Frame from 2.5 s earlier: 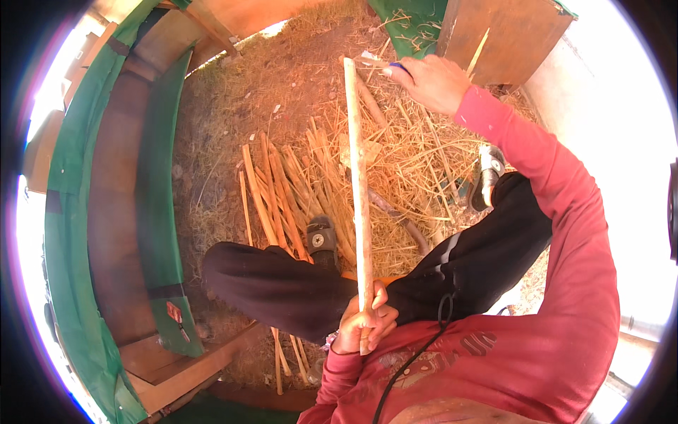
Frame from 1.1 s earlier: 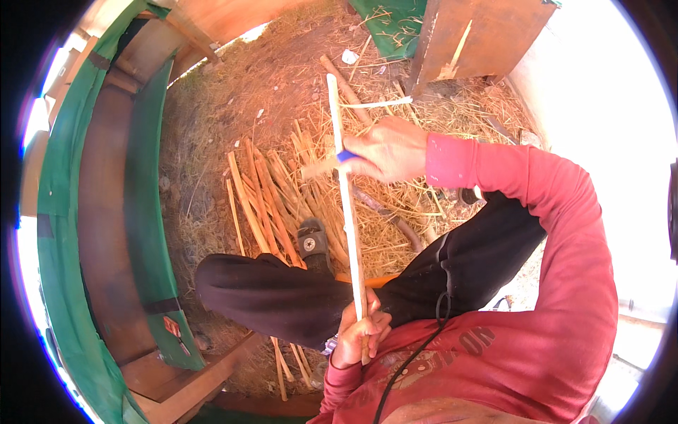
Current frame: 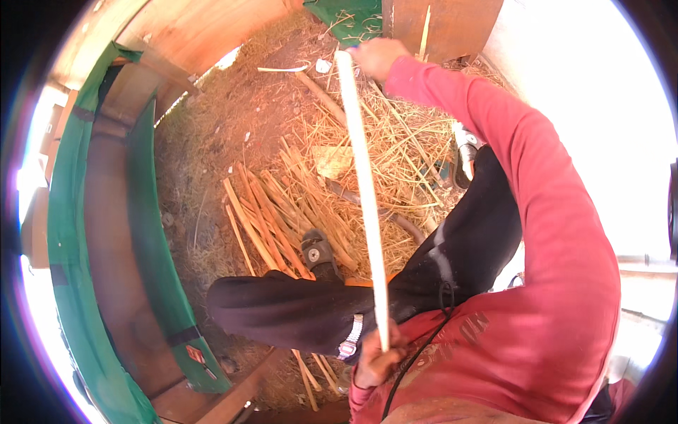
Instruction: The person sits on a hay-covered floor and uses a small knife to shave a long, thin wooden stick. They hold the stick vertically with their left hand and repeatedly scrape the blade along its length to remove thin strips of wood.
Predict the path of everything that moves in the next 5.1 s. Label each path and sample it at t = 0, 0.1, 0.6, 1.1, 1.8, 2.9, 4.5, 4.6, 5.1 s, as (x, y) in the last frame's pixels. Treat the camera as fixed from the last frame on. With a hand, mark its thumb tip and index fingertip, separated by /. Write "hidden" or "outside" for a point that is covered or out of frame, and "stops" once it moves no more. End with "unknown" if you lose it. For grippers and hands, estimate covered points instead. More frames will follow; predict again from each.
long pale wooden stick: (368, 201) (336, 223) (331, 220) (390, 201) (340, 213) (321, 220) (317, 155) (323, 160) (341, 151)
small blue-handled knife: (354, 49) (375, 48) (325, 136) (350, 50) (318, 106) (342, 43) (335, 56) (337, 76) (354, 151)
left hand: (396, 347)/(387, 340) (388, 339)/(380, 332) (382, 335)/(374, 329) (403, 346)/(394, 336) (395, 338)/(388, 333) (383, 336)/(373, 331) (369, 246)/(362, 254) (375, 249)/(367, 253) (348, 248)/(373, 229)
right hand: (346, 67)/(360, 62) (359, 51)/(378, 54) (328, 148)/(335, 130) (346, 67)/(360, 71) (318, 111)/(333, 100) (340, 48)/(354, 58) (310, 79)/(328, 84) (320, 93)/(334, 95) (359, 162)/(363, 149)

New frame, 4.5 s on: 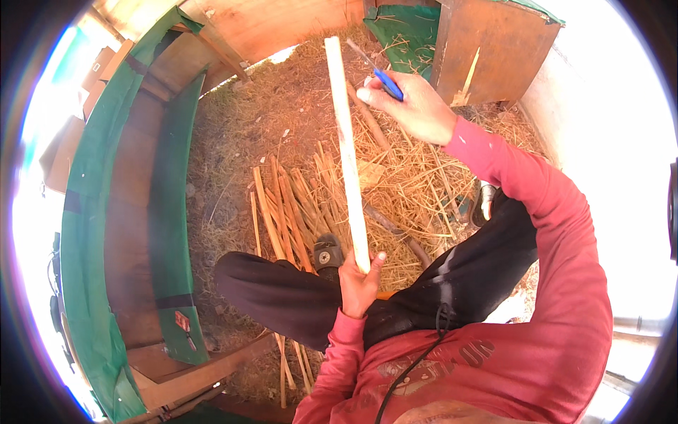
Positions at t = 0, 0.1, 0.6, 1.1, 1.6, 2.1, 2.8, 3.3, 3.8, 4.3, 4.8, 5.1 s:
long pale wooden stick: (350, 164) (354, 170) (373, 165) (362, 181) (380, 170) (380, 171) (346, 209) (341, 210) (344, 218) (348, 215) (341, 214) (353, 210)
small blue-handled knife: (385, 81) (383, 99) (385, 166) (384, 129) (388, 137) (388, 137) (373, 223) (361, 204) (365, 195) (367, 164) (368, 201) (366, 202)
left hand: (380, 256)/(371, 263) (384, 260)/(376, 263) (361, 252)/(386, 241) (386, 258)/(377, 248) (383, 260)/(375, 244) (382, 258)/(387, 243) (379, 262)/(375, 249) (376, 270)/(370, 245) (367, 277)/(364, 264) (374, 278)/(368, 265) (374, 278)/(367, 272) (386, 281)/(376, 277)
right hand: (360, 96)/(374, 103) (367, 110)/(378, 115) (387, 176)/(393, 167) (382, 140)/(391, 135) (373, 164)/(386, 160) (373, 164)/(382, 164) (378, 234)/(385, 215) (368, 192)/(379, 173) (369, 204)/(381, 190) (373, 156)/(385, 150) (370, 211)/(384, 194) (369, 215)/(380, 194)

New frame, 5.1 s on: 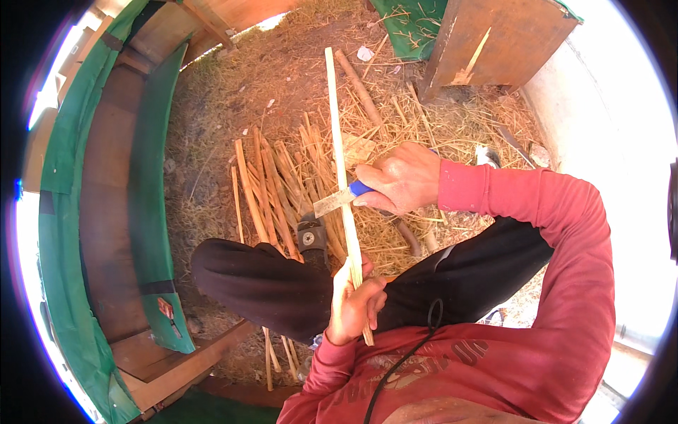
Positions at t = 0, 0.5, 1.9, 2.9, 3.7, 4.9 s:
long pale wooden stick: (344, 196) (386, 213) (342, 217) (348, 208) (347, 203) (357, 212)
small blue-handled knife: (359, 188) (432, 20) (371, 160) (364, 217) (371, 218) (372, 162)
left hand: (379, 279)/(367, 274) (397, 303)/(387, 296) (374, 316)/(364, 307) (379, 292)/(376, 278) (382, 286)/(376, 281) (378, 317)/(370, 308)
right hand: (363, 203)/(376, 179) (422, 40)/(433, 43) (377, 168)/(394, 154) (370, 234)/(386, 207) (377, 231)/(392, 206) (375, 168)/(387, 156)

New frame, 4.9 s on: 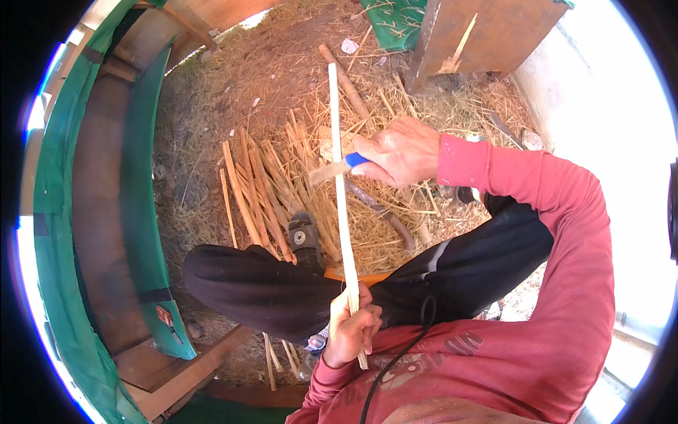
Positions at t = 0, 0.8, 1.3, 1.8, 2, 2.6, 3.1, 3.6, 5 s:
long pale wooden stick: (342, 212) (344, 217) (354, 216) (329, 219) (343, 207) (338, 202) (327, 214) (346, 209) (333, 218)
small blue-handled knife: (355, 160) (352, 152) (393, 61) (344, 162) (358, 172) (362, 133) (348, 143) (383, 80) (350, 166)
left hand: (369, 318)/(361, 310) (363, 321)/(353, 311) (361, 327)/(356, 317) (361, 300)/(348, 308) (375, 293)/(359, 304) (381, 300)/(363, 310) (371, 307)/(355, 310) (376, 307)/(359, 311) (365, 319)/(355, 321)
right hand: (358, 166)/(371, 153) (357, 164)/(365, 147) (401, 75)/(411, 65) (349, 173)/(354, 150) (362, 191)/(368, 167) (367, 149)/(376, 136) (351, 150)/(363, 134) (383, 94)/(397, 94) (352, 179)/(366, 162)

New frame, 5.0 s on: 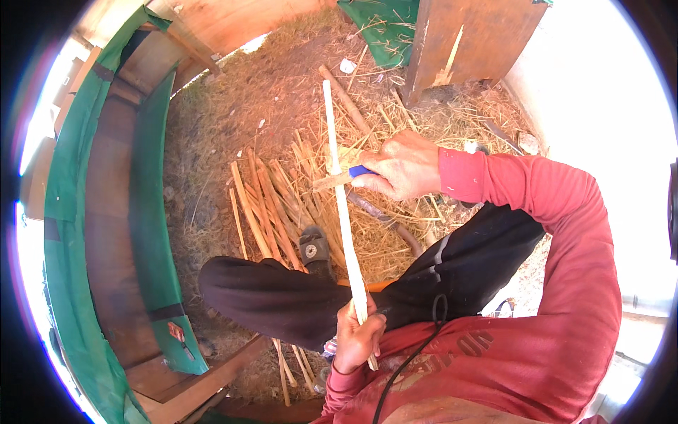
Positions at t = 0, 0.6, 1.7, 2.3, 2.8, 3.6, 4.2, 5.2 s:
long pale wooden stick: (344, 223) (346, 212) (297, 230) (322, 224) (322, 222) (312, 210) (323, 220) (308, 212)
small blue-handled knife: (357, 172) (354, 157) (392, 65) (332, 157) (399, 62) (332, 173) (328, 168) (328, 169)
left hand: (379, 317)/(370, 319) (379, 317)/(370, 319) (349, 306)/(337, 309) (371, 316)/(359, 322) (366, 316)/(352, 317) (358, 318)/(345, 308) (366, 324)/(352, 316) (356, 313)/(350, 312)
right hand: (360, 183)/(371, 168) (358, 165)/(372, 169) (386, 76)/(394, 70) (342, 169)/(354, 147) (395, 63)/(406, 67) (342, 186)/(345, 165) (341, 180)/(345, 157) (336, 177)/(336, 155)

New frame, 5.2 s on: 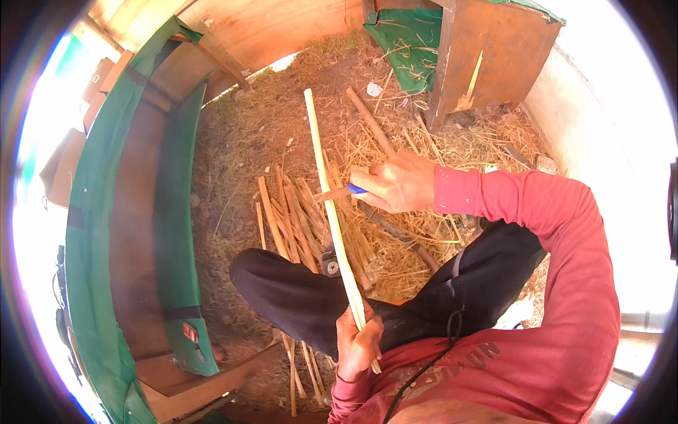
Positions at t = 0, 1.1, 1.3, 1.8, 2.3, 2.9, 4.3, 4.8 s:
long pale wooden stick: (335, 228) (352, 240) (344, 240) (349, 239) (349, 227) (349, 237) (354, 226) (348, 239)
small blue-handled knife: (355, 189) (395, 108) (377, 114) (352, 180) (379, 132) (356, 158) (369, 200) (356, 192)
left hand: (373, 324)/(368, 322) (393, 332)/(382, 335) (387, 312)/(374, 321) (394, 326)/(381, 332) (380, 321)/(368, 315) (391, 333)/(380, 330) (386, 327)/(374, 326) (382, 325)/(373, 322)
right hand: (362, 196)/(363, 177) (394, 114)/(401, 107) (376, 126)/(385, 119) (368, 161)/(375, 146) (378, 142)/(388, 133) (370, 144)/(382, 136) (374, 210)/(385, 194) (365, 180)/(372, 167)

